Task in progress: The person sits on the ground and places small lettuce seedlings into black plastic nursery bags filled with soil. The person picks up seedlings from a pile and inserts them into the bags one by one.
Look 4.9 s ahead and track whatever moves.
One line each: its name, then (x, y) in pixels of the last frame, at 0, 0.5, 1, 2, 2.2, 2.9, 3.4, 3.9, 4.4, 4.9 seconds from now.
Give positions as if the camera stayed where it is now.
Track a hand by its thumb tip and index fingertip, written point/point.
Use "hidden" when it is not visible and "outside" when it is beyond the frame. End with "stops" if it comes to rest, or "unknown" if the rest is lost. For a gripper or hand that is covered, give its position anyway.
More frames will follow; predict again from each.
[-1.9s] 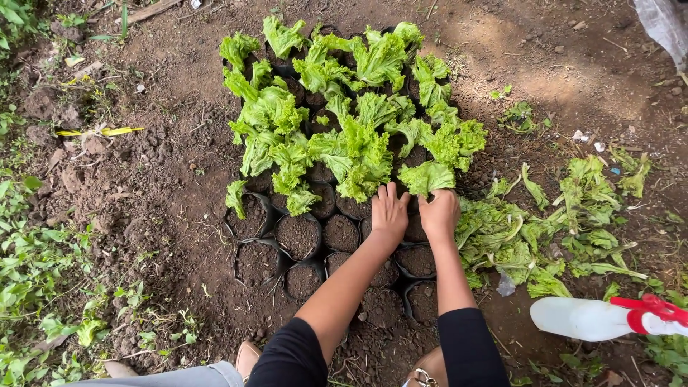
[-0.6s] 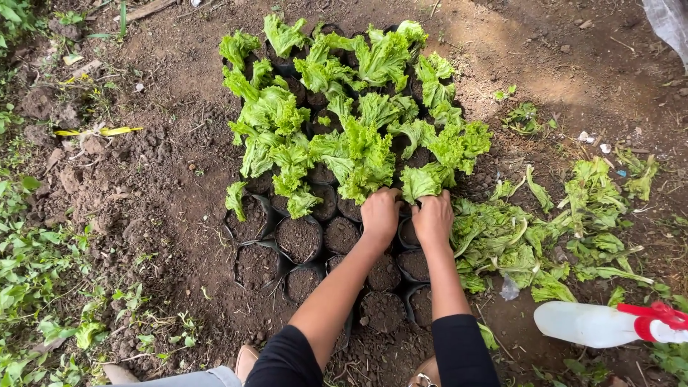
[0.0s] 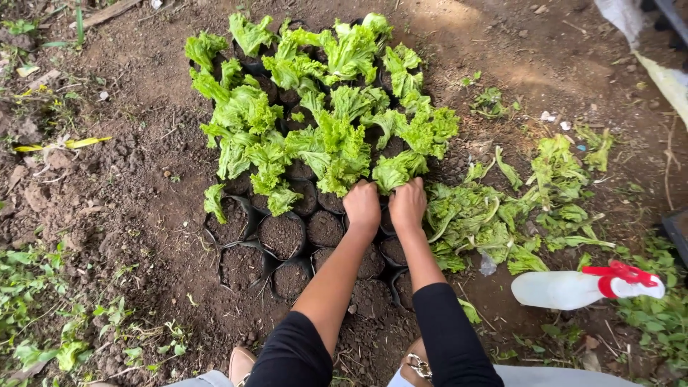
small pale-stemmed lettuce seedling: hidden hidden hidden (374, 307) (337, 320) (318, 296) (425, 201) (426, 203) (413, 200) (401, 200)
left hand: (375, 194)/(373, 195) (372, 194)/(371, 198) (372, 211)/(367, 196) (349, 322)/(347, 299) (326, 315)/(331, 307) (321, 301)/(325, 294) (381, 258)/(381, 255) (393, 226)/(393, 221) (391, 226)/(390, 224) (386, 224)/(386, 221)
right hand: (394, 197)/(397, 196) (393, 197)/(402, 186) (409, 191)/(409, 183) (378, 281)/(387, 267) (342, 304)/(355, 286) (328, 298)/(331, 287) (423, 211)/(425, 205) (414, 212)/(417, 211) (403, 216)/(408, 213) (397, 218)/(400, 214)

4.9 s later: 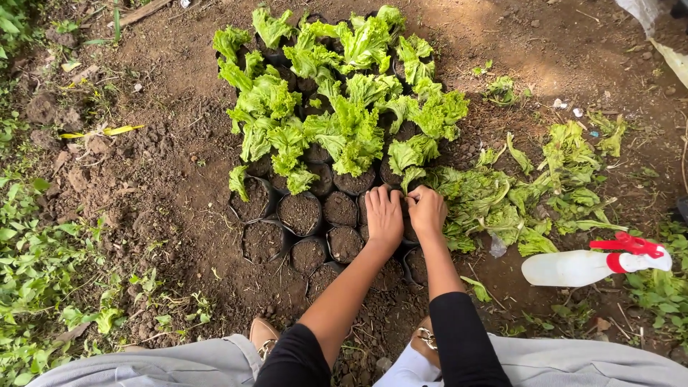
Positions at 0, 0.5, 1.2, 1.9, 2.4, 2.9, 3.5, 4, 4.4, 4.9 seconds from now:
small pale-stemmed lettuce seedling: (411, 177) (401, 180) (397, 185) stops
left hand: (396, 204)/(397, 201) (391, 209)/(395, 199) (391, 210)/(394, 201) (394, 199)/(385, 196) (388, 199)/(382, 201) (390, 218)/(390, 211) (381, 249)/(386, 240) (381, 260)/(390, 245) stops
right hand: (407, 198)/(409, 195) (410, 206)/(408, 202) (429, 195)/(422, 191) (433, 194)/(440, 193) (428, 199)/(428, 198) (504, 206)/(501, 206) (473, 180)/(472, 179) (498, 188)/(495, 186) (491, 211)/(490, 207) (498, 198)/(505, 195)

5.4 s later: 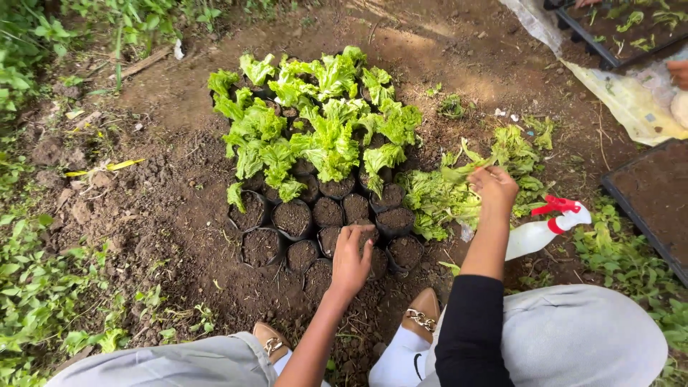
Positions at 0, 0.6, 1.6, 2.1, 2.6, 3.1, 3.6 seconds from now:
small wilted lettuce seedling: (464, 172) (339, 233) (329, 232) (338, 229) (401, 176) (366, 190) (349, 198)
left hand: (367, 241)/(372, 228) (323, 226)/(324, 227) (323, 238)/(322, 225) (326, 242)/(327, 231) (349, 221)/(353, 214) (345, 217)/(349, 218) (347, 222)/(342, 214)
right hand: (475, 171)/(483, 168) (338, 243)/(341, 230) (358, 242)/(351, 234) (355, 249)/(355, 244) (385, 185)/(390, 185) (357, 210)/(361, 207) (353, 215)/(355, 212)

